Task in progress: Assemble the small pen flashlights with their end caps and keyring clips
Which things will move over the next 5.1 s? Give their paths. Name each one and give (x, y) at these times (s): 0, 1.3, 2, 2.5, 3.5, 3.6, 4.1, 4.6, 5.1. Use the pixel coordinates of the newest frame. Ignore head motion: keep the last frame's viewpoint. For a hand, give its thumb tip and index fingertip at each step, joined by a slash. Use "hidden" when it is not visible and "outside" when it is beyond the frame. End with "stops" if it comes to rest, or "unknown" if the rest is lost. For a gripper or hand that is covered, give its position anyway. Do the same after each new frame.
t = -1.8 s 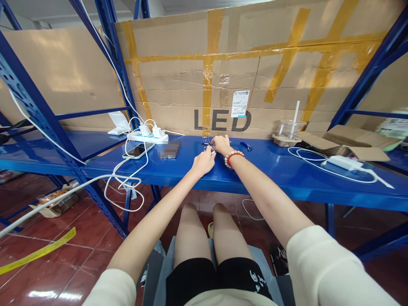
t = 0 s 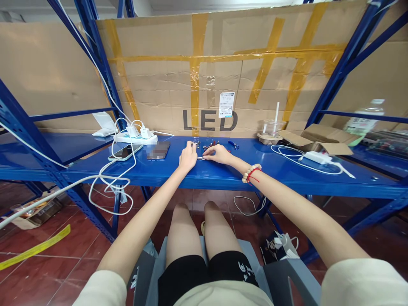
silver pen flashlight: (193, 146) (192, 146) (195, 148) (196, 148) (197, 147) (197, 147) (200, 148) stops
left hand: (194, 143)/(196, 146) (196, 145)/(195, 145) (202, 149)/(198, 149) (206, 151)/(200, 150) (199, 150)/(199, 150) (199, 150)/(199, 150) (205, 146)/(203, 151) (206, 149)/(206, 156) (205, 147)/(205, 150)
right hand: (204, 157)/(203, 157) (200, 158)/(201, 158) (206, 150)/(207, 147) (207, 149)/(211, 147) (202, 155)/(204, 160) (203, 154)/(205, 160) (210, 144)/(205, 148) (208, 144)/(202, 143) (207, 145)/(202, 144)

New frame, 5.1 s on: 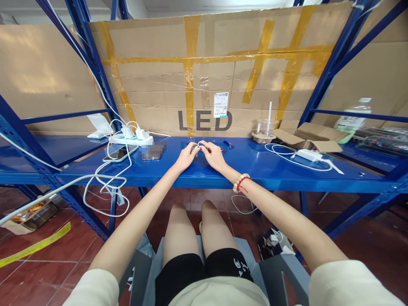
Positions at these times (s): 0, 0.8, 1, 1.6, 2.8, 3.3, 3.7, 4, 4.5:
silver pen flashlight: (197, 147) (195, 150) (195, 150) (198, 150) (200, 151) (200, 151) (213, 142) (222, 141) (221, 140)
left hand: (199, 147)/(200, 150) (199, 153)/(198, 150) (199, 152)/(198, 145) (197, 144)/(196, 152) (184, 138)/(189, 144) (184, 139)/(190, 145) (186, 141)/(189, 145) (186, 143)/(190, 145) (187, 145)/(189, 145)
right hand: (202, 145)/(196, 144) (197, 147)/(198, 157) (197, 148)/(197, 154) (198, 152)/(198, 150) (196, 152)/(196, 155) (197, 151)/(196, 155) (213, 143)/(211, 140) (226, 146)/(219, 143) (222, 143)/(219, 143)

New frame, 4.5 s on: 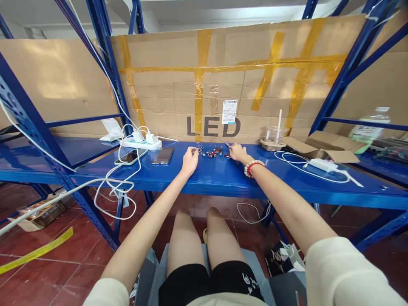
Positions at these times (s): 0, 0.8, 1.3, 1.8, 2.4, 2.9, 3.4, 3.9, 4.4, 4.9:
silver pen flashlight: (229, 146) (242, 166) hidden hidden hidden hidden hidden hidden hidden hidden
black pen flashlight: hidden hidden hidden hidden hidden hidden (198, 154) (187, 150) (189, 147) (191, 153)
left hand: (196, 150)/(198, 150) (196, 153)/(200, 151) (197, 154)/(201, 152) (201, 160)/(204, 160) (207, 164)/(208, 163) (204, 164)/(204, 162) (204, 154)/(201, 148) (191, 148)/(191, 147) (191, 148)/(193, 149) (195, 154)/(193, 156)
right hand: (230, 149)/(227, 149) (231, 151)/(235, 149) (237, 162)/(240, 161) (230, 148)/(232, 148) (221, 143)/(222, 145) (218, 145)/(223, 146) (210, 140)/(210, 137) (196, 156)/(196, 151) (196, 156)/(197, 157) (196, 150)/(195, 147)

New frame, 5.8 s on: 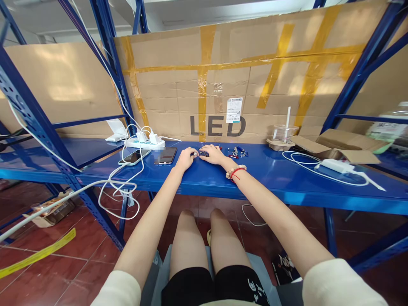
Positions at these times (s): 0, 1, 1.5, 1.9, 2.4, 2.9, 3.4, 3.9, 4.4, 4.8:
right hand: (200, 155)/(198, 151) (203, 155)/(203, 155) (199, 150)/(199, 149) (200, 146)/(198, 146) (199, 148)/(198, 148) (198, 151)/(198, 150) (202, 156)/(203, 151) (204, 154)/(204, 156) (203, 155)/(203, 155) (200, 148)/(198, 147)

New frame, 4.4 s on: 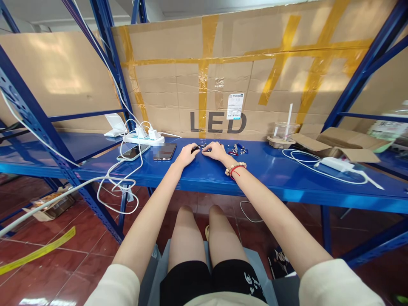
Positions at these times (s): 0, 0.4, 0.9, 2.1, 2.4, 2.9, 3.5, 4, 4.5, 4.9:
right hand: (203, 152)/(203, 152) (199, 144)/(198, 144) (211, 137)/(208, 135) (208, 143)/(205, 144) (207, 145)/(205, 146) (204, 148)/(204, 147) (199, 146)/(199, 145) (199, 146)/(200, 144) (200, 146)/(199, 143) (202, 149)/(203, 147)

